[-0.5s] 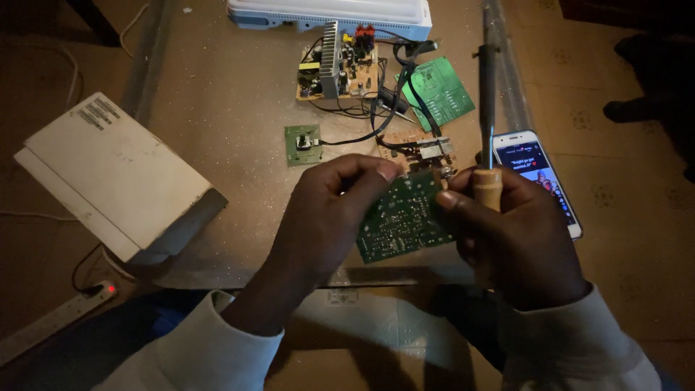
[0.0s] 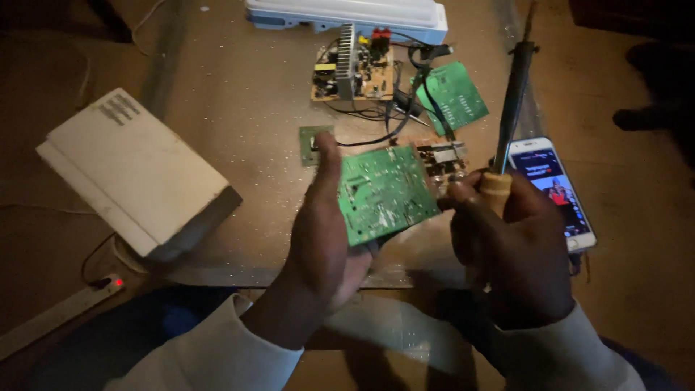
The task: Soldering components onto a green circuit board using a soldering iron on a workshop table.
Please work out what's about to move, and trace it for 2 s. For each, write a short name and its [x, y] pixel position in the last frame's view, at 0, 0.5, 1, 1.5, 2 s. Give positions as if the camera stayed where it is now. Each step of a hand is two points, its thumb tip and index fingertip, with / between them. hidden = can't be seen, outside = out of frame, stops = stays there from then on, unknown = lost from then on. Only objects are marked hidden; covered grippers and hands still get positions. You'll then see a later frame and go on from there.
green circuit board: [386, 195] [365, 188] [436, 243] [415, 242] [313, 147]
soldering iron with wooden handle: [501, 157] [469, 166] [503, 157] [485, 159] [447, 196]
left hand: [323, 140]/[381, 142] [321, 171]/[357, 127] [351, 164]/[448, 201] [365, 159]/[452, 185] [226, 95]/[315, 88]
right hand: [454, 186]/[457, 196] [438, 198]/[436, 193] [470, 213]/[467, 200] [444, 211]/[451, 194] [447, 235]/[427, 211]

